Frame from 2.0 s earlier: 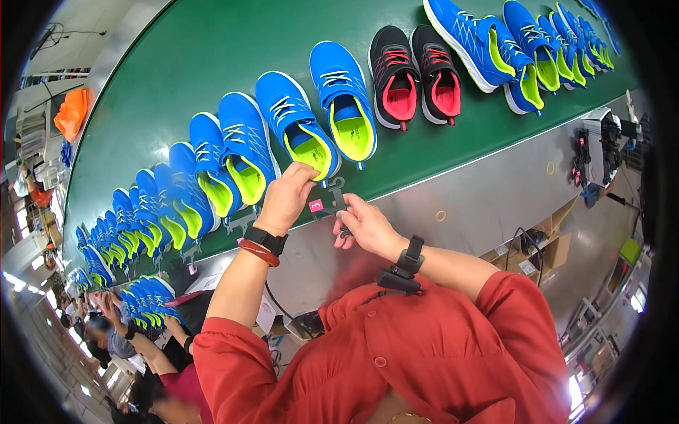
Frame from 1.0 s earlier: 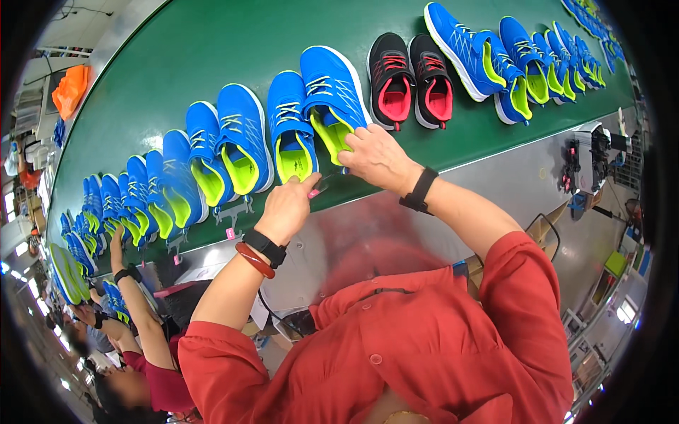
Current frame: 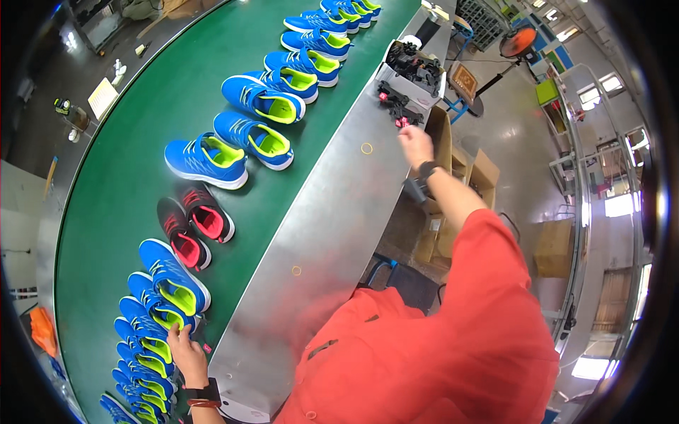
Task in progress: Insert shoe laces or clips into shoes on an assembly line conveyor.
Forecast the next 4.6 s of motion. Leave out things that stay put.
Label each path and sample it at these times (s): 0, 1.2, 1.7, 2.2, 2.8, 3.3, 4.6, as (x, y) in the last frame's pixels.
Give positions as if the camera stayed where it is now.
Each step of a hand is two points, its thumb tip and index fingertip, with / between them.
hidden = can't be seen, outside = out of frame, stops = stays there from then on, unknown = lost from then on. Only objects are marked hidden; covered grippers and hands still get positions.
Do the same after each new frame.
black sneaker with red lining: (184, 233) (184, 233) (181, 236) (180, 238) (181, 243) (185, 247) (182, 259)
black sneaker with red lining: (206, 212) (206, 212) (206, 212) (206, 212) (206, 212) (196, 211) (196, 235)
black shoe hanger with pink tag: hidden (396, 125) (223, 280) (224, 280) (230, 276) (225, 261) (227, 258)
left hand: (189, 342)/(188, 327) (194, 282)/(190, 265) (203, 273)/(202, 264) (208, 270)/(204, 263) (226, 280)/(225, 260) (221, 284)/(222, 265) (313, 314)/(310, 303)
right hand: (400, 137)/(400, 136) (406, 125)/(407, 119) (235, 277)/(228, 271) (237, 282)/(229, 272) (232, 248)/(224, 242) (236, 244)/(229, 233) (308, 286)/(302, 289)

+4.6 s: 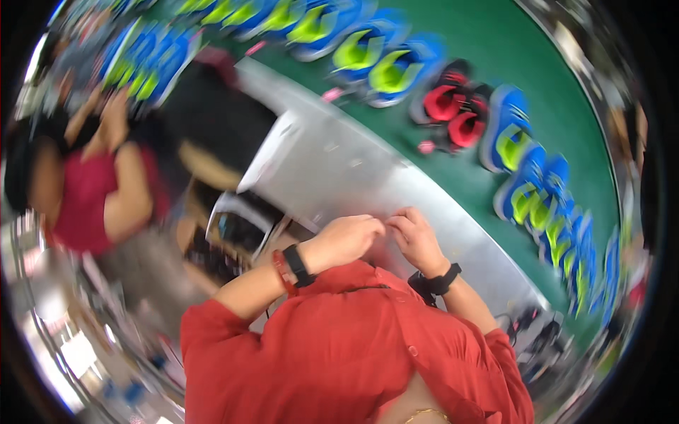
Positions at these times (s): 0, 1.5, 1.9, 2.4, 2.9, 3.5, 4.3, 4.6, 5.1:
large bunch of black hangers: hidden hidden hidden hidden (226, 255) (205, 287) (270, 293) (330, 246) (341, 196)
small bundle of black hangers: hidden hidden hidden hidden hidden hidden (310, 263) (423, 229) (459, 247)
left hand: (367, 234)/(380, 231) (228, 249)/(214, 255) (230, 251)/(218, 256) (228, 247)/(219, 252) (230, 252)/(222, 254) (210, 283)/(209, 284) (253, 314)/(287, 293) (324, 254)/(347, 245) (323, 223)/(352, 180)
right hand: (397, 230)/(394, 223) (400, 179)/(413, 170) (388, 161)/(401, 155) (386, 156)/(398, 155) (385, 156)/(398, 159) (394, 169)/(405, 178) (340, 260)/(336, 232) (438, 222)/(431, 213) (475, 245)/(472, 237)

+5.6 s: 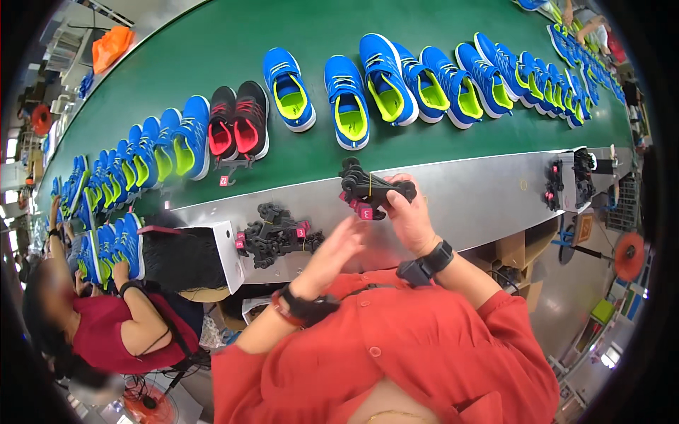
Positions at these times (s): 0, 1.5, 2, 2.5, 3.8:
small bundle of black hangers: (373, 190) (524, 241) (509, 217) (530, 209) hidden
left hand: (356, 241)/(357, 217) (483, 248)/(486, 225) (480, 220)/(467, 208) (499, 220)/(493, 193) (283, 132)/(290, 118)
right hand: (389, 193)/(393, 182) (503, 219)/(495, 217) (517, 252)/(511, 252) (507, 216)/(490, 198) (350, 145)/(345, 150)

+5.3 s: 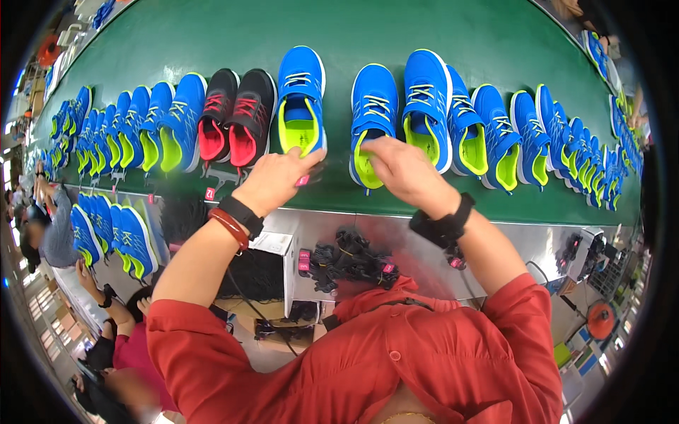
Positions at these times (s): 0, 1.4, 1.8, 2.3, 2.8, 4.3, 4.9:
small bundle of black hangers: (454, 254) hidden (493, 258) (532, 259) stops
blue sneaker with lime lining: (301, 103) (362, 120) stops
blue sneaker with lime lining: (373, 122) (390, 118) (423, 119) stops
black shoe hanger with pink tag: (313, 174) (390, 192) (405, 204) stops
blue sneaker with lime lining: (428, 110) (428, 110) (414, 113) (408, 137) (407, 136) (413, 135) (390, 119)
blue sneaker with lime lining: (465, 124) (465, 124) (465, 124) (465, 124) (465, 124) (436, 113) (384, 100)
black shoe hanger with pink tag: hidden hidden hidden (475, 234) (414, 223) (436, 198) hidden
left hand: (299, 175)/(322, 155) (346, 177)/(365, 162) (392, 176)/(401, 158) (398, 197)/(406, 186) (396, 194)/(403, 186) (407, 205)/(424, 187) (464, 192)/(477, 169)
right hand: (368, 164)/(367, 152) (443, 205)/(447, 196) (480, 265)/(485, 251) (476, 242)/(474, 235) (416, 233)/(404, 226) (449, 172)/(452, 173) (502, 254)/(505, 244)

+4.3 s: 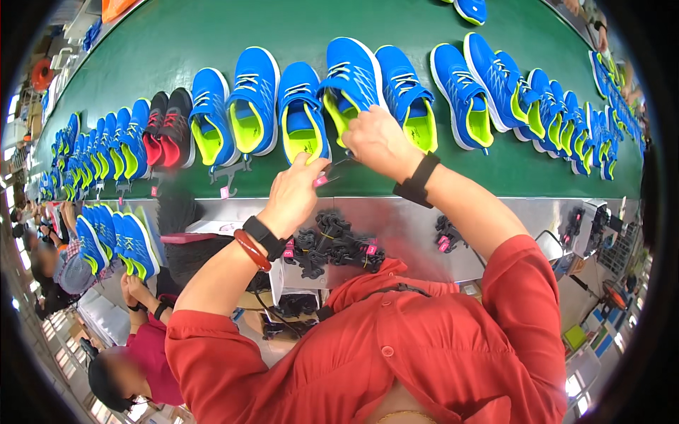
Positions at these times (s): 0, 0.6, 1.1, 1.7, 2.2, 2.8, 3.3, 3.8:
small bundle of black hangers: (450, 234) (480, 240) (488, 239) stops
blue sneaker with lime lining: (302, 114) (275, 105) stops
blue sneaker with lime lining: (353, 90) (302, 88) stops
black shoe hanger with pink tag: (332, 172) hidden hidden (295, 165) stops
blue sneaker with lime lining: (407, 98) (409, 104) (390, 105) (381, 104) (384, 103) (393, 102) (382, 105) (384, 106)
blue sneaker with lime lining: (462, 95) (462, 95) (462, 95) (462, 95) (462, 95) (462, 95) (434, 90) (425, 89)
black shoe hanger with pink tag: hidden hidden hidden (424, 170) (421, 163) (421, 178) (411, 159) (415, 170)
left hand: (308, 182)/(327, 163) (381, 164)/(392, 137) (393, 148)/(394, 134) (390, 156)/(391, 150) (393, 157)/(396, 148) (402, 167)/(421, 140) (392, 170)/(403, 160) (390, 176)/(401, 163)
right hand: (355, 145)/(359, 145) (453, 232)/(457, 220) (448, 232)/(450, 227) (437, 184)/(431, 162) (433, 183)/(429, 160) (433, 170)/(422, 168) (452, 148)/(452, 134) (433, 151)/(436, 146)

